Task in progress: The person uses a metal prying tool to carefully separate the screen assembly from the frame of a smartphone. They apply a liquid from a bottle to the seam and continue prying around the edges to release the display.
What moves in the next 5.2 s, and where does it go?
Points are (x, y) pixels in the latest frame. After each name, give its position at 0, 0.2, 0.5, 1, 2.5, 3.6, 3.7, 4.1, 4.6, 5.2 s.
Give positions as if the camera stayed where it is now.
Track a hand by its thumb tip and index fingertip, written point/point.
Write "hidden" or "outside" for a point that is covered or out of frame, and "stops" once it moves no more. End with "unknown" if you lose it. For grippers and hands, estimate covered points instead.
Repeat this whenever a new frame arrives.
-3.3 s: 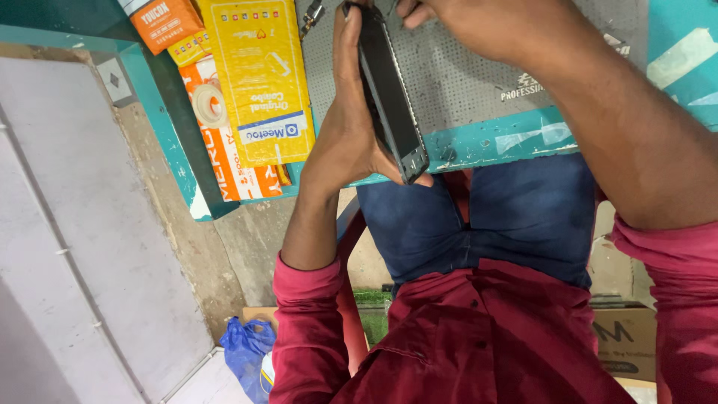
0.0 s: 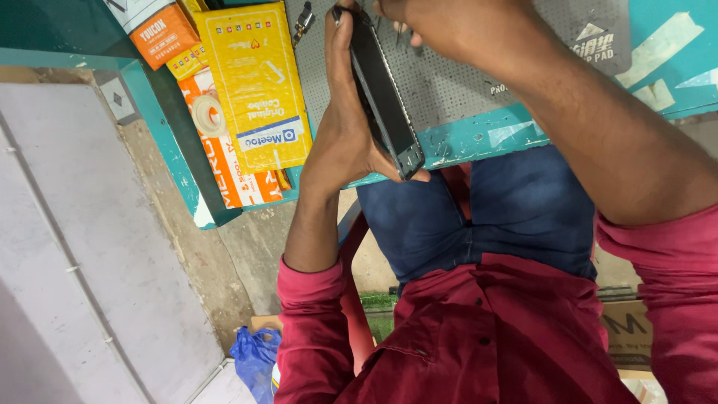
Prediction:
metal tweezers: hidden (405, 25) (414, 13) (427, 29) (451, 51) outside outside outside outside outside
left hand: (434, 190)/(337, 27) (434, 188)/(338, 22) (433, 189)/(338, 26) (432, 192)/(336, 29) (432, 183)/(341, 32) (433, 180)/(327, 18) (434, 179)/(329, 15) (434, 179)/(339, 13) stops

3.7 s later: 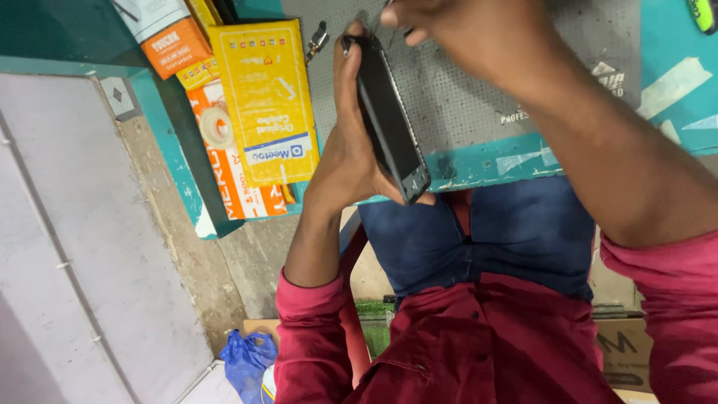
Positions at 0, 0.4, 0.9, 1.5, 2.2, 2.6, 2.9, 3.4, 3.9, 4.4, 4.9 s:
metal tweezers: (392, 16) outside (399, 11) (399, 12) (405, 27) (409, 42) (413, 54) (429, 48) (425, 46) stops
right hand: (392, 11)/(400, 9) (394, 18)/(406, 22) (390, 28)/(405, 29) (391, 26)/(408, 27) (403, 43)/(409, 17) (398, 66)/(408, 32) (397, 75)/(410, 48) (411, 64)/(419, 60) (406, 59)/(416, 59) stops

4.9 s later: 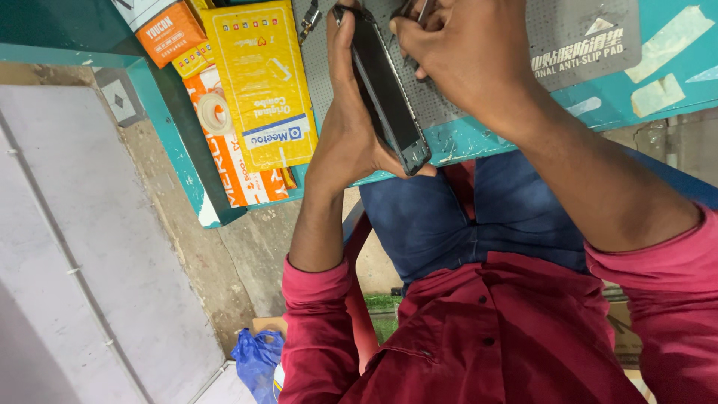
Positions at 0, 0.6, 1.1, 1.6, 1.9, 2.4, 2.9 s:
black smartphone: (385, 90) (384, 89) (385, 86) (386, 86) (386, 86) (381, 59) (376, 38)
metal tweezers: (418, 11) (416, 13) (434, 24) (466, 61) (477, 74) (456, 47) (472, 42)
left hand: (438, 185)/(338, 27) (439, 184)/(339, 26) (440, 180)/(337, 24) (439, 179)/(337, 22) (437, 178)/(340, 28) (433, 143)/(331, 3) (420, 116)/outside
right hand: (400, 23)/(409, 25) (398, 21)/(405, 29) (410, 41)/(422, 33) (427, 90)/(446, 64) (435, 104)/(455, 79) (434, 63)/(447, 46) (443, 64)/(463, 40)

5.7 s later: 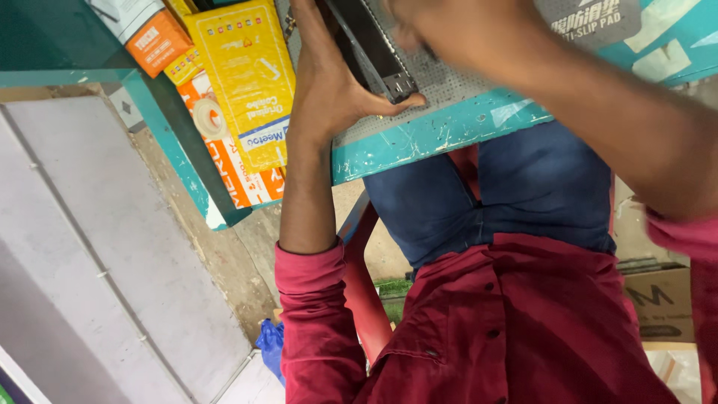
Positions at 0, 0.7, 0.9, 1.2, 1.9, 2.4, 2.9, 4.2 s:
black smartphone: (366, 38) (366, 37) (368, 34) (322, 53) (323, 136) (323, 145) (324, 149) (342, 153)
metal tweezers: hidden (461, 24) (434, 38) outside (437, 39) (378, 42) stops
green-handled brush: hidden hidden hidden outside hidden hidden (451, 100) (389, 210)
left hand: (417, 105)/outside (416, 109)/outside (419, 103)/outside (412, 142)/(242, 7) (399, 228)/(244, 91) (403, 227)/(255, 108) (411, 236)/(252, 114) (412, 233)/(281, 112)
right hand: (390, 13)/(404, 12) (429, 58)/(441, 35) (430, 18)/(430, 23) outside (407, 9)/outside outside (496, 105)/(486, 96) (433, 215)/(418, 201)

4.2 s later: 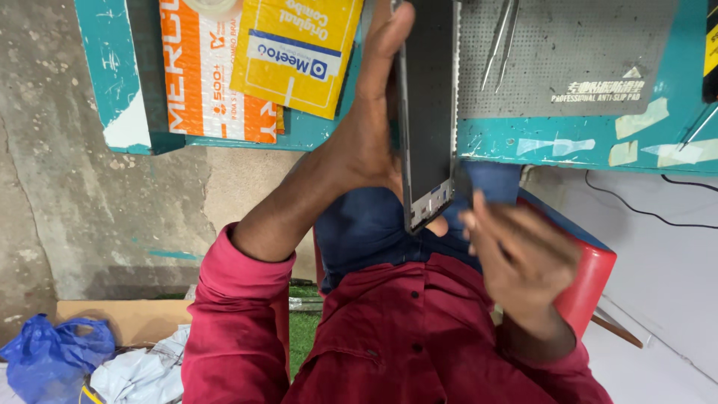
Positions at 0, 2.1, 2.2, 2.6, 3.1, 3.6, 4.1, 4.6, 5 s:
black smartphone: (430, 107) (443, 107) (442, 107) (435, 96) (438, 91) stops
green-handled brush: (467, 191) outside outside hidden hidden hidden hidden hidden hidden
left hand: (436, 222)/(403, 14) (446, 223)/(426, 14) (449, 223)/(418, 10) (458, 194)/(401, 2) (446, 221)/outside (445, 219)/outside (443, 220)/outside (442, 221)/outside (449, 213)/outside

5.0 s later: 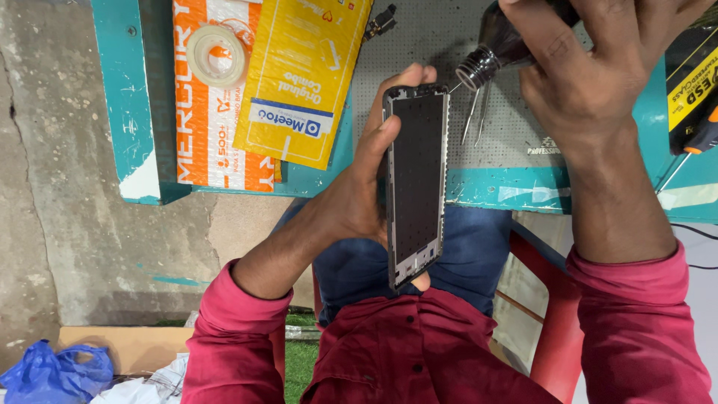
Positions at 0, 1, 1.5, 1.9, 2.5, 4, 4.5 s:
black smartphone: (416, 182) (406, 171) (396, 167) (384, 161) (364, 150) (323, 125) (387, 147)
dark bottle with needle tip: (517, 30) (504, 48) (500, 61) (497, 69) (494, 74) (505, 82) hidden
left hand: (430, 280)/(390, 124) (438, 274)/(367, 115) (444, 265)/(347, 117) (443, 257)/(324, 115) (442, 248)/(291, 116) (436, 202)/(227, 115) (432, 242)/(336, 89)
right hand: (566, 37)/(522, 18) (531, 28)/(494, 33) (511, 39)/(477, 47) (498, 59)/(466, 69) (482, 68)/(466, 83) (490, 86)/(476, 101) unknown

